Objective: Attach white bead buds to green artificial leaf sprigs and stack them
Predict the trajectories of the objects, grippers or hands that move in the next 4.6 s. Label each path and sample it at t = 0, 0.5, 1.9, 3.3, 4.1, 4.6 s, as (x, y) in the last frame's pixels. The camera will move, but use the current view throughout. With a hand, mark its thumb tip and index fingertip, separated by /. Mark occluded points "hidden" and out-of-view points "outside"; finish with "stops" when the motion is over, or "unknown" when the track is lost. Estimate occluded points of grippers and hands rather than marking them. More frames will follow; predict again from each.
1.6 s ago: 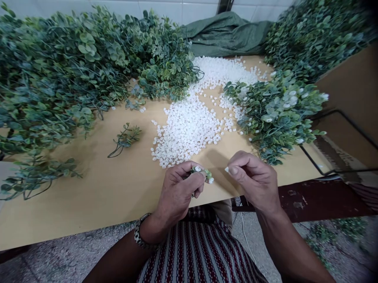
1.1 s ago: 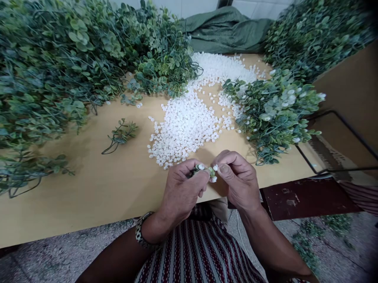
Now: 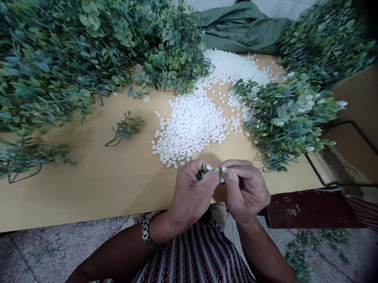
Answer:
left hand: (214, 175)/(212, 186) (212, 176)/(214, 186) (210, 176)/(216, 184) (212, 164)/(207, 145) unknown
right hand: (226, 173)/(224, 174) (222, 177)/(218, 174) (220, 178)/(219, 177) (206, 176)/(208, 170) unknown

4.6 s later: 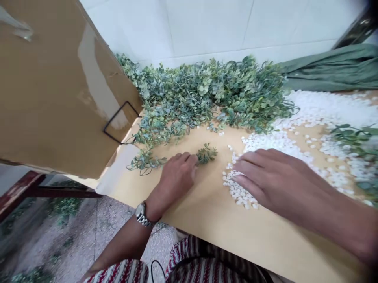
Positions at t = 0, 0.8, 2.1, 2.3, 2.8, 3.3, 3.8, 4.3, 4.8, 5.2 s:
small green sprig with looped stem: (204, 156) (243, 187) (266, 207) (265, 206) (267, 218) (254, 206) (256, 206) (274, 215) (270, 217) (270, 218)
white bead bud: hidden hidden hidden hidden hidden hidden (293, 197) (309, 223) (307, 223) (307, 225)
left hand: (191, 165)/(194, 166) (257, 204)/(250, 182) (279, 212)/(268, 205) (287, 212)/(270, 209) (293, 224)/(280, 227) (270, 204)/(262, 208) (281, 216)/(271, 213) (312, 231)/(297, 222) (296, 224)/(295, 231) (295, 222)/(295, 233)

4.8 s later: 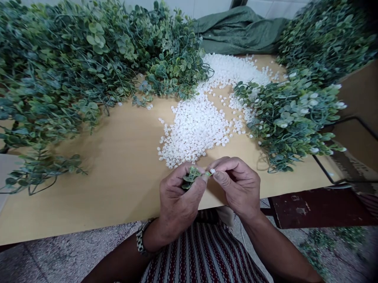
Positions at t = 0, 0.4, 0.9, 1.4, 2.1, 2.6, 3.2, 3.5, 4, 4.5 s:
small green sprig with looped stem: (194, 177) (193, 177) (194, 179) (199, 179) (202, 182) (200, 179) (192, 172) (194, 177) (204, 185) (206, 189)
white bead bud: (213, 171) (212, 172) (211, 174) (213, 175) hidden hidden (206, 173) (210, 179) hidden hidden
white bead bud: hidden hidden hidden hidden hidden hidden hidden (215, 170) (219, 187) (219, 190)
left hand: (205, 175)/(205, 181) (205, 173)/(205, 182) (201, 177)/(205, 186) (207, 177)/(211, 184) (206, 186)/(208, 189) (206, 178)/(206, 185) (199, 170)/(195, 173) (200, 176)/(199, 178) (212, 185)/(216, 193) (213, 188)/(218, 196)
right hand: (213, 173)/(215, 175) (212, 176)/(214, 177) (211, 179)/(211, 179) (213, 181)/(212, 180) (211, 181)/(211, 184) (211, 182)/(213, 186) (210, 156)/(204, 160) (214, 167)/(211, 173) (218, 185)/(216, 189) (218, 188)/(217, 191)

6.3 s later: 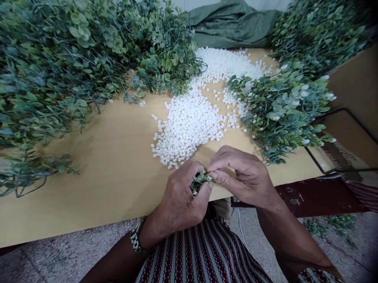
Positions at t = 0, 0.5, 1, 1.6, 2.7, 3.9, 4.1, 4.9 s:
small green sprig with looped stem: (201, 179) (212, 180) (199, 175) (183, 160) (190, 165) (194, 186) (193, 185) (196, 183)
white bead bud: hidden hidden hidden hidden (216, 153) (220, 183) stops
left hand: (208, 180)/(210, 185) (211, 187)/(216, 191) (207, 178)/(206, 184) (193, 169)/(194, 171) (197, 173)/(198, 172) (210, 182)/(216, 189) stops
right hand: (212, 175)/(208, 176) (220, 178)/(217, 181) (213, 174)/(210, 180) (219, 140)/(217, 144) (220, 151)/(217, 152) (219, 183)/(219, 183) stops

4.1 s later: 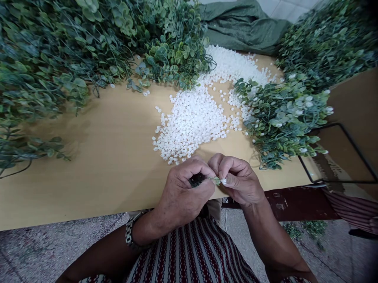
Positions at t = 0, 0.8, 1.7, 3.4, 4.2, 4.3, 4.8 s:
small green sprig with looped stem: (204, 181) (205, 182) (206, 174) hidden hidden (338, 116) (338, 116)
broad-leaved green sprig: hidden hidden hidden (44, 138) hidden hidden (243, 175)
slender green leaf sprig: (47, 148) (47, 148) hidden (124, 167) (121, 158) stops
left hand: (211, 180)/(218, 188) (210, 180)/(218, 190) (215, 165)/(209, 160) (90, 156)/(88, 132) (142, 186)/(156, 183) (165, 188)/(177, 181) (218, 167)/(213, 164)
right hand: (222, 180)/(222, 182) (219, 182)/(219, 180) (220, 181)/(213, 169) (175, 168)/(159, 169) (163, 184)/(154, 178) (189, 176)/(178, 179) (206, 184)/(200, 189)

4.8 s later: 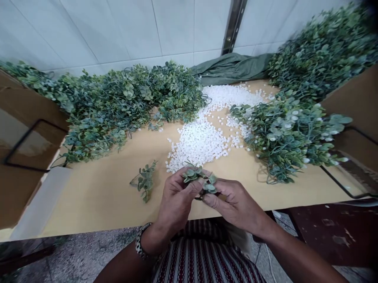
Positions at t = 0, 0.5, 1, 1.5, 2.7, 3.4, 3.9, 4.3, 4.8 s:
broad-leaved green sprig: (200, 178) (202, 183) (201, 184) (191, 181) (197, 187) (199, 190) (193, 179) (193, 180) (196, 186)
white bead bud: hidden hidden hidden hidden hidden hidden hidden (216, 173) (211, 183)
left hand: (208, 179)/(206, 178) (211, 187)/(207, 189) (217, 189)/(215, 188) (203, 178)/(201, 182) (208, 180)/(204, 183) (211, 189)/(212, 189) (205, 180)/(200, 178) (208, 183)/(203, 179) (214, 187)/(208, 189)
right hand: (203, 195)/(202, 200) (216, 190)/(217, 193) (211, 191)/(216, 196) (211, 176)/(214, 183) (208, 188)/(209, 191) (212, 186)/(215, 191) (222, 162)/(216, 166) (215, 171)/(217, 174) (211, 184)/(214, 186)

